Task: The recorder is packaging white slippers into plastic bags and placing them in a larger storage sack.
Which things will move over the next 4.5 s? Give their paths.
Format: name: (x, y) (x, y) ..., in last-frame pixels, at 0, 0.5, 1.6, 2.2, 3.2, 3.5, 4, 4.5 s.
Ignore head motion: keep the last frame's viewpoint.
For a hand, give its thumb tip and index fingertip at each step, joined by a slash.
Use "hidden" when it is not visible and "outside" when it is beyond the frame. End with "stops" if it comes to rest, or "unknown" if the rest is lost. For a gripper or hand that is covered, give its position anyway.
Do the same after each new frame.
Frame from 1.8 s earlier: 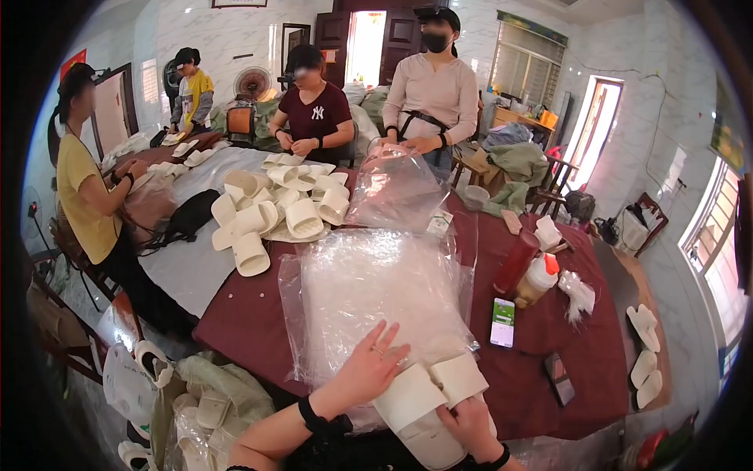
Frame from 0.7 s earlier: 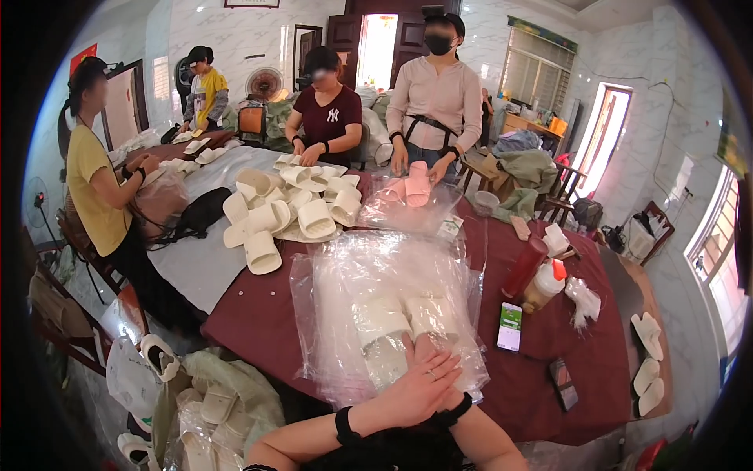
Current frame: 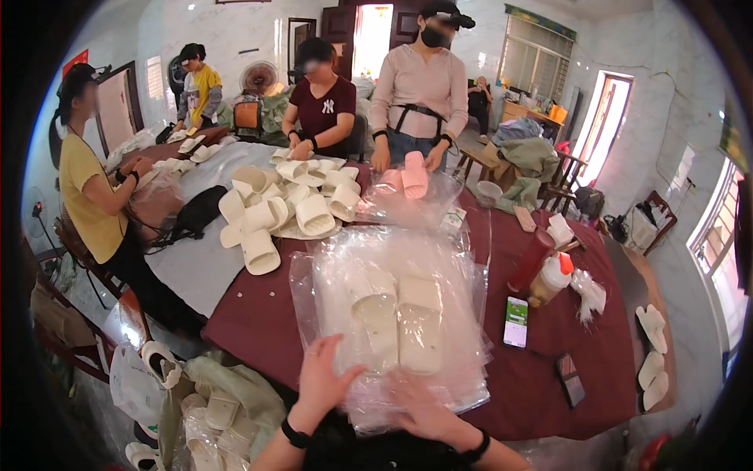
clear plastic bag: (398, 327) (396, 332) (399, 333) (406, 317) (406, 320) (412, 316) (401, 317) (392, 323)
left hand: (361, 368)/(339, 336) (341, 367)/(329, 359) (333, 376)/(337, 368) (330, 346)/(338, 343) (354, 361)/(345, 339) (365, 348)/(369, 327) (369, 357)/(358, 331) (354, 357)/(362, 333)
right hand: (390, 411)/(386, 383) (449, 359)/(454, 350) (452, 374)/(455, 354) (481, 336)/(489, 315) (422, 372)/(427, 362) (424, 369)/(430, 359) (436, 360)/(452, 340) (408, 362)/(421, 348)

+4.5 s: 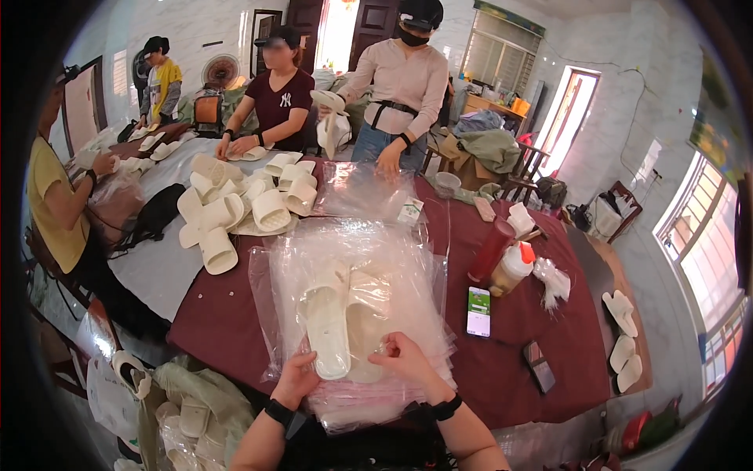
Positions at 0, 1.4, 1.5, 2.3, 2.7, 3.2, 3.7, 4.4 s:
pair of white slippers: (347, 320) (142, 401) (138, 408) (191, 450) (193, 433) (198, 438) (191, 427) (191, 427)
clear plastic bag: (351, 318) (147, 402) (143, 410) (188, 455) (192, 438) (197, 442) (190, 428) (190, 428)
pair of white slippers: (214, 234) (214, 234) (214, 234) (214, 234) (214, 234) (214, 234) (214, 234) (234, 313)
left hand: (316, 354)/(322, 329) (180, 456)/(165, 427) (167, 465)/(154, 439) (241, 468)/(194, 421) (225, 420)/(191, 388) (215, 413)/(191, 393) (236, 304)/(221, 279) (272, 360)/(267, 347)
right hand: (371, 357)/(384, 342) (383, 370)/(386, 342) (382, 370)/(386, 342) (384, 372)/(387, 341) (377, 374)/(385, 343) stops

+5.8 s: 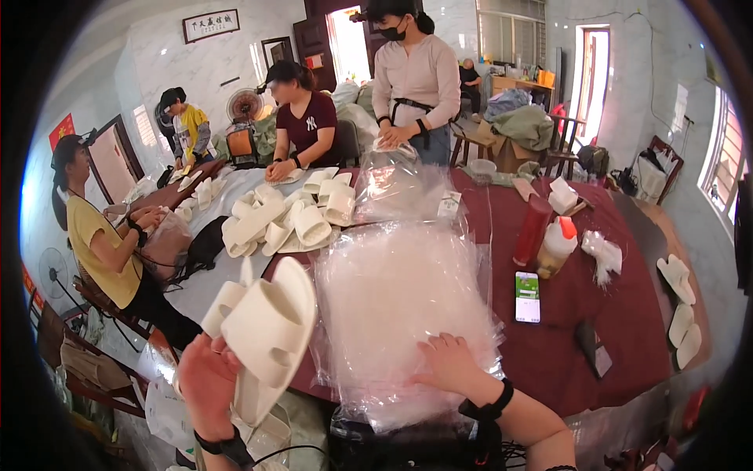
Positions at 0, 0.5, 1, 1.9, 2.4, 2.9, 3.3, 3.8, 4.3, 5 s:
pair of white slippers: (261, 332) (387, 291) (392, 302) (470, 287) (498, 366) (441, 394) (459, 381) (453, 375) (455, 376) (431, 325)
left hand: (195, 337)/(216, 319) (363, 284)/(370, 274) (390, 353)/(373, 322) (401, 361)/(381, 330) (408, 372)/(408, 351) (390, 338)/(397, 339) (406, 361)/(408, 335) (412, 362)/(424, 334) (424, 373)/(442, 348) (448, 399)/(475, 377)
right hand: (412, 375)/(418, 343) (438, 339)/(445, 317) (435, 326)/(441, 314) (488, 275)/(489, 285) (519, 358)/(513, 348) (468, 394)/(462, 381) (461, 386)/(469, 380) (452, 378)/(460, 372) (449, 373)/(457, 365) (433, 330)/(437, 331)

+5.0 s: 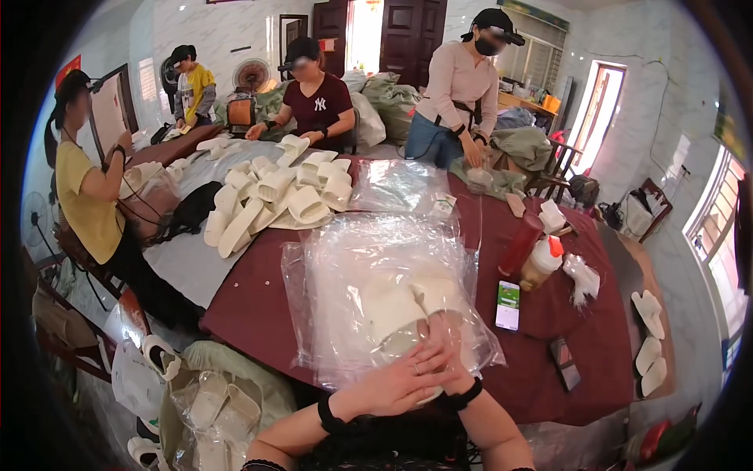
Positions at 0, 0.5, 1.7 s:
pair of white slippers: (418, 320) (386, 295) (394, 301)
clear plastic bag: (402, 318) (387, 307) (400, 318)
left hand: (432, 393)/(459, 374) (376, 402)/(389, 369) (373, 373)/(373, 353)
right hand: (418, 326)/(420, 327) (384, 350)/(388, 323) outside

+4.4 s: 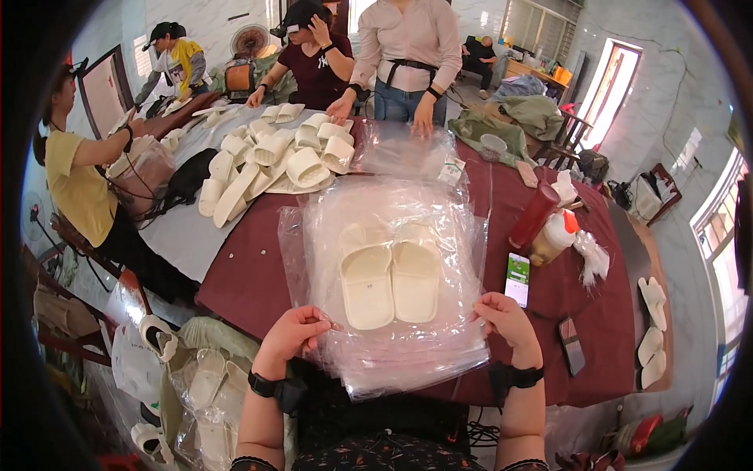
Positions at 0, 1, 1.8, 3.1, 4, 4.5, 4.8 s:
pair of white slippers: (391, 273) (391, 262) (389, 273) (368, 274) (202, 409) (208, 402) (216, 399)
clear plastic bag: (394, 280) (393, 272) (391, 273) (373, 274) (206, 415) (204, 409) (213, 406)
left hand: (328, 326)/(326, 328) (324, 297)/(327, 297) (355, 328)/(332, 312) (346, 318)/(357, 309) (182, 445)/(182, 437) (232, 413)/(183, 394) (239, 411)/(192, 391)
right hand: (476, 307)/(473, 309) (481, 291)/(493, 276) (410, 330)/(421, 304) (425, 305)/(432, 283) (416, 327)/(422, 296) (414, 319)/(420, 296) (411, 323)/(421, 296)

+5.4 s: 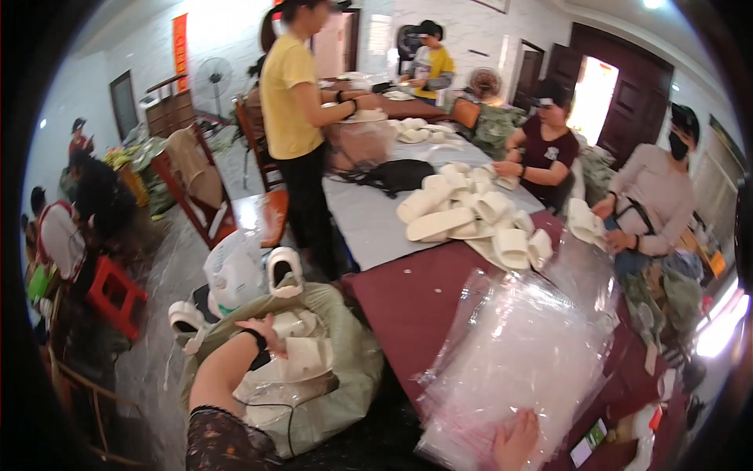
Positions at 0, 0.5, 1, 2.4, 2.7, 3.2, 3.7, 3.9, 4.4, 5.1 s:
white slipper: (440, 223) (440, 223) (440, 223) (562, 378) (536, 375) (554, 388) (554, 374) (535, 362) (530, 361) (497, 354)
white slipper: hidden hidden hidden (504, 435) (511, 418) stops
left hand: (285, 358)/(268, 317) (396, 294)/(392, 260) (413, 243)/(419, 221) (554, 339)/(560, 332) (538, 334)/(536, 330) (575, 320)/(579, 322) (559, 313)/(566, 317) (527, 309)/(535, 314) (519, 343)/(529, 321) (519, 393)/(535, 366)
right hand: (503, 427)/(527, 412) (495, 430)/(522, 414) (494, 434)/(522, 418) (499, 421)/(526, 405) (497, 422)/(524, 406) (496, 422)/(512, 412) (487, 425)/(519, 410) stops

